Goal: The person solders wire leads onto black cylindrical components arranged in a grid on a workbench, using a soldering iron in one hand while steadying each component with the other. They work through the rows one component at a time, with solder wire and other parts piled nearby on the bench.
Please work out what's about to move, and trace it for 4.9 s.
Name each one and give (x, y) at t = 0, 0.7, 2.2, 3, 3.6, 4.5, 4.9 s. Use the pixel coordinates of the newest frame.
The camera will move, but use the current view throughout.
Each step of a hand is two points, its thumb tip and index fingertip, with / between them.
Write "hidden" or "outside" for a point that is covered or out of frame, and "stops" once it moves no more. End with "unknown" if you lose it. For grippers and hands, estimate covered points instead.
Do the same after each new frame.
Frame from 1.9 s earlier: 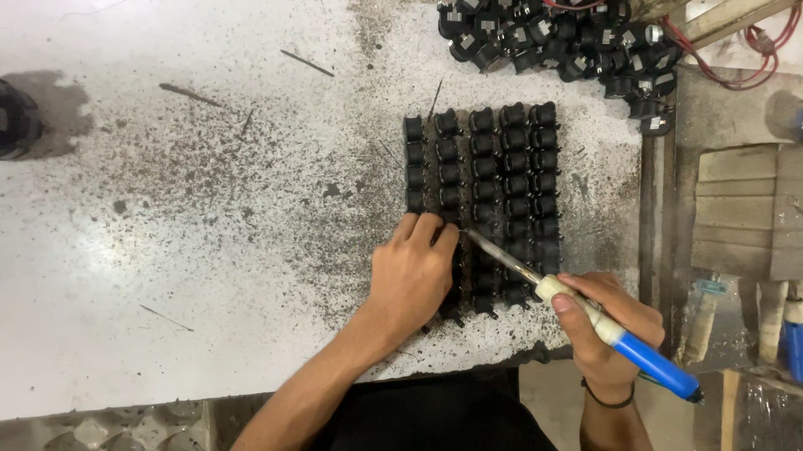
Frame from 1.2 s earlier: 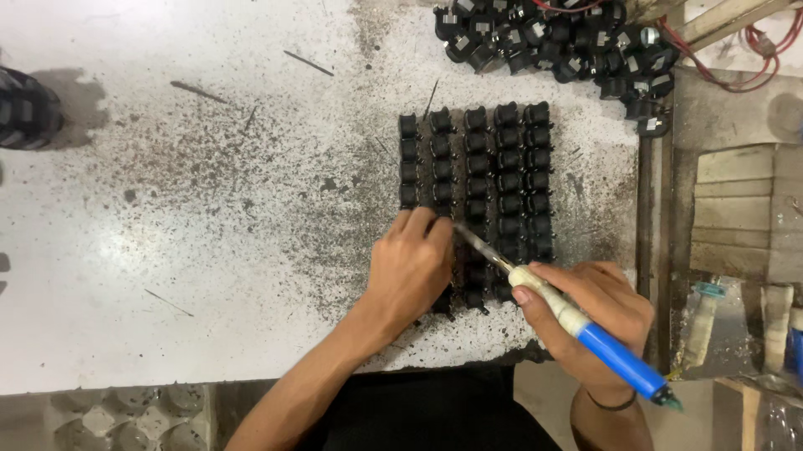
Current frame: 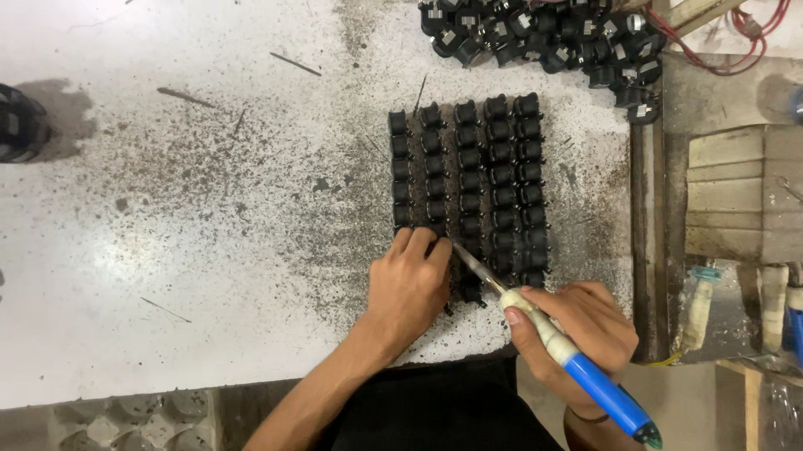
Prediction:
blue-handled soldering iron: (558, 345) (576, 364) (581, 394) (544, 406) (573, 425) (559, 424) (557, 418)
thin solder wire: (449, 242) (444, 268) (449, 291) (452, 286) (444, 315) (452, 313) (445, 308)
left hand: (434, 266)/(443, 247) (427, 281)/(435, 262) (427, 306)/(436, 289) (441, 303)/(449, 286) (424, 331)/(434, 315) (440, 337)/(446, 316) (428, 335)/(438, 313)
right hand: (510, 306)/(525, 289) (546, 341)/(557, 318) (549, 370)/(561, 346) (509, 373)/(525, 349) (547, 411)/(560, 383) (526, 392)/(539, 372) (528, 394)/(541, 371)

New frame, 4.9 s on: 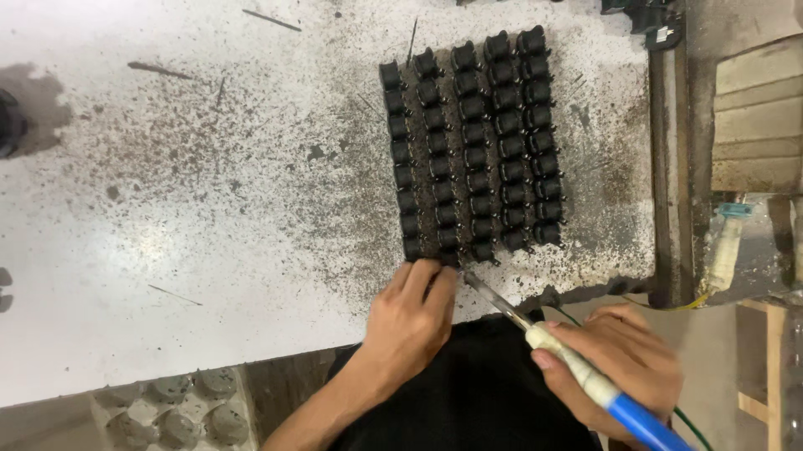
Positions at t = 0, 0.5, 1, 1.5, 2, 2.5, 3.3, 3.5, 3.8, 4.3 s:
blue-handled soldering iron: (580, 368) (769, 359) (779, 244) stops
cream soldering iron with teal collar: (728, 237) (728, 237) (728, 237) (744, 260) (562, 266) (547, 239) (545, 364) (543, 361) (528, 374) (557, 342)
thin solder wire: (457, 269) (536, 353) (489, 332) (507, 326) (491, 300) (470, 265) (425, 281) (425, 281) (432, 275) (425, 260)
left hand: (441, 298)/(450, 274) (526, 348)/(529, 343) (494, 327)/(502, 324) (523, 320)/(536, 317) (570, 284)/(576, 280) (442, 262)/(457, 252) (406, 303)/(415, 284) (409, 308)/(417, 285) (417, 307)/(426, 283) (400, 284)/(412, 256)
right hand: (548, 348)/(561, 324) (797, 356)/(761, 319) (789, 249)/(787, 234) (728, 258)/(753, 261) (562, 279)/(585, 268) (569, 248)/(536, 186) (529, 357)/(532, 324) (525, 354)/(530, 322) (512, 358)/(521, 330) (543, 333)/(548, 300)

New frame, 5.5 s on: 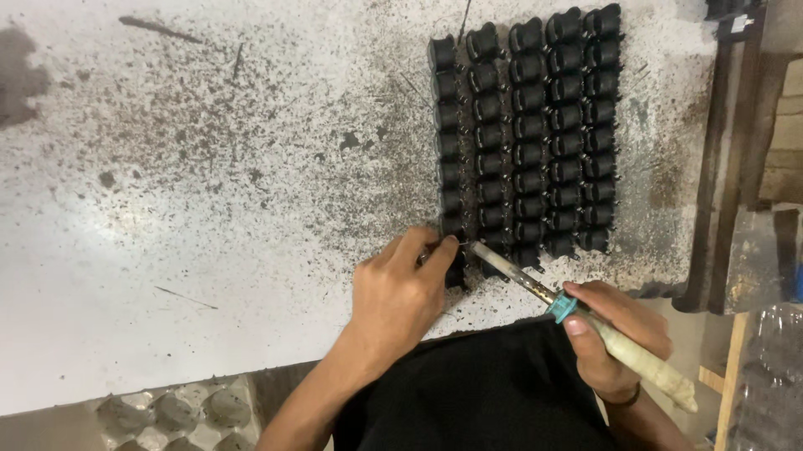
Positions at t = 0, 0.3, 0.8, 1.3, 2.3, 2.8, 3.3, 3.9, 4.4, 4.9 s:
cream soldering iron with teal collar: (590, 326) (566, 341) (597, 305) (578, 308) (584, 296) (594, 264) (547, 281) (588, 234) (549, 245) (597, 198)
thin solder wire: (462, 244) (465, 238) (465, 209) (459, 213) (459, 210) (459, 186) (464, 179) (459, 157) (462, 148) (458, 113)
left hand: (429, 265)/(449, 239) (435, 269)/(452, 241) (421, 235)/(453, 195) (434, 228)/(447, 211) (441, 239)/(453, 219) (425, 203)/(447, 181) (442, 203)/(452, 183) (428, 177)/(447, 152) (443, 174)/(454, 159) (434, 134)/(453, 104)
right hand: (571, 315)/(575, 281) (542, 322)/(554, 292) (581, 296)/(588, 263) (559, 291)/(569, 264) (565, 280)/(569, 250) (579, 256)/(583, 228) (526, 266)/(540, 239) (576, 221)/(580, 191) (528, 231)/(542, 202) (587, 184)/(588, 158)

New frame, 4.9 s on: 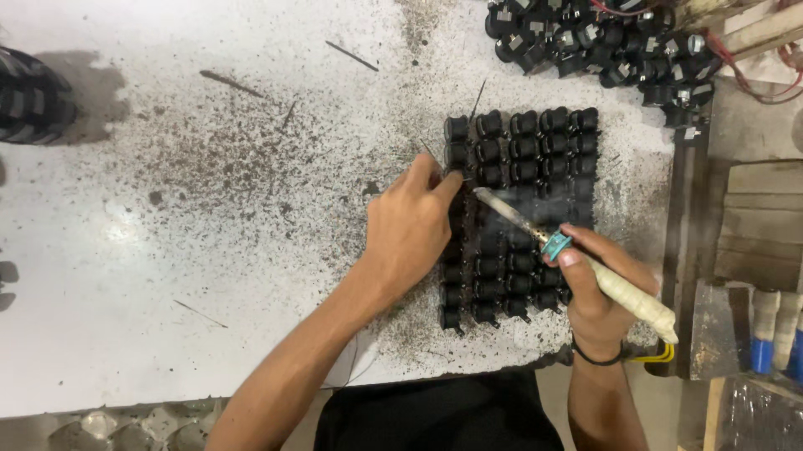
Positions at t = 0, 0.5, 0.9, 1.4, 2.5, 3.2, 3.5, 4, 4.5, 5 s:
cream soldering iron with teal collar: (578, 262) (566, 259) (551, 262) (584, 234) (563, 220) (580, 191) (576, 189) (570, 184) (582, 176) (678, 353)
thin solder wire: (465, 179) (464, 191) (468, 186) hidden (469, 155) (464, 126) (467, 132) (468, 126) (445, 104) hidden
left hand: (444, 193)/(462, 171) (439, 204)/(446, 198) (448, 206)/(452, 200) (440, 157)/(454, 140) (447, 174)/(452, 167) (436, 143)/(455, 123) (443, 150)/(451, 143) (451, 153)/(457, 141) (423, 118)/(430, 114) (466, 115)/(471, 88)
right hand: (570, 249)/(571, 227) (547, 244)/(560, 221) (527, 248)/(541, 222) (568, 221)/(571, 198) (537, 203)/(547, 180) (566, 183)/(566, 160) (561, 178)/(561, 154) (548, 172)/(555, 147) (558, 169)/(564, 142) (675, 338)/(683, 324)

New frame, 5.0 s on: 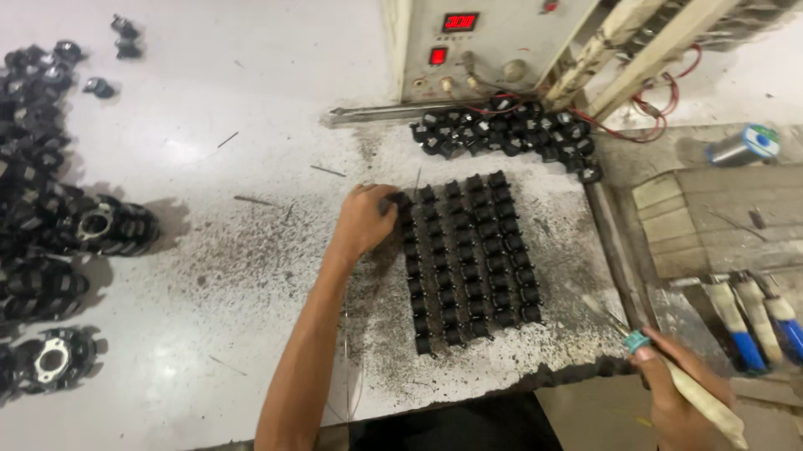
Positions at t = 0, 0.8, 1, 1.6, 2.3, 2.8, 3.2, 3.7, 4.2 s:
cream soldering iron with teal collar: (656, 361) (728, 374) (706, 335) (696, 335) stops
plain cream soldering iron: (757, 311) (757, 311) (757, 311) (757, 311) (523, 326) (529, 330) (532, 365) (517, 412) (515, 410)
thin solder wire: hidden hidden hidden (499, 402) (536, 355) (399, 376) (411, 339) (429, 352) (430, 350)
left hand: (407, 194)/(407, 178) (409, 281)/(412, 279) (465, 365)/(471, 365) (504, 399)/(512, 400) (529, 356)/(539, 354) (398, 372)/(404, 364) (397, 354)/(403, 339) (417, 362)/(421, 351) (419, 364)/(427, 350)
right hand: (645, 346)/(651, 332) (751, 363)/(717, 335) (697, 340)/(700, 324) (754, 309)/(773, 309) (543, 390)/(561, 374) (553, 330)/(522, 312) (557, 375)/(530, 350) (528, 419)/(511, 388) (527, 419)/(511, 390)

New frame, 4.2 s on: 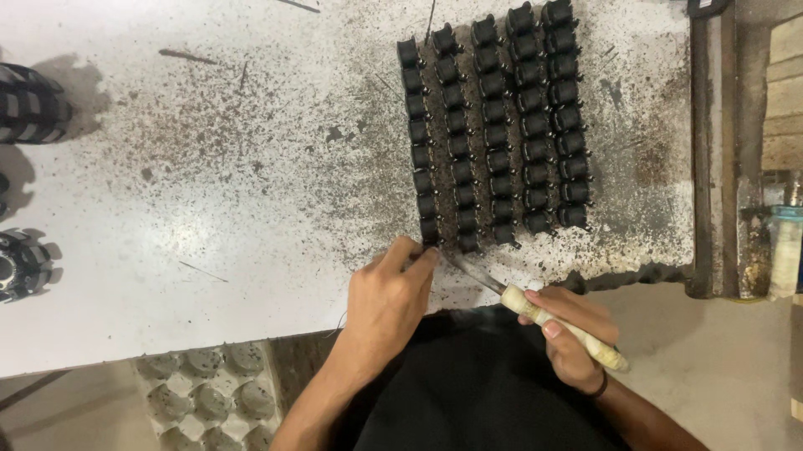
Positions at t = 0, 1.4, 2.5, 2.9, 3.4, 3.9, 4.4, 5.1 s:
plain cream soldering iron: (533, 313) (582, 302) (539, 290) (538, 285) (535, 290) (539, 285) (558, 262) (537, 259)
thin solder wire: (439, 252) (440, 255) (440, 228) (440, 226) (441, 227) (440, 225) (416, 262) (440, 205)
left hand: (426, 268)/(435, 253) (426, 260)/(427, 250) (425, 247)/(433, 227) (426, 248)/(434, 229) (428, 240)/(432, 228) (428, 239)/(431, 228) (405, 253)/(407, 235) (425, 225)/(433, 206)
right hand: (547, 326)/(531, 294) (591, 315)/(574, 289) (556, 306)/(541, 269) (560, 302)/(542, 268) (560, 301)/(546, 270) (559, 302)/(546, 265) (591, 276)/(575, 248) (561, 275)/(543, 242)

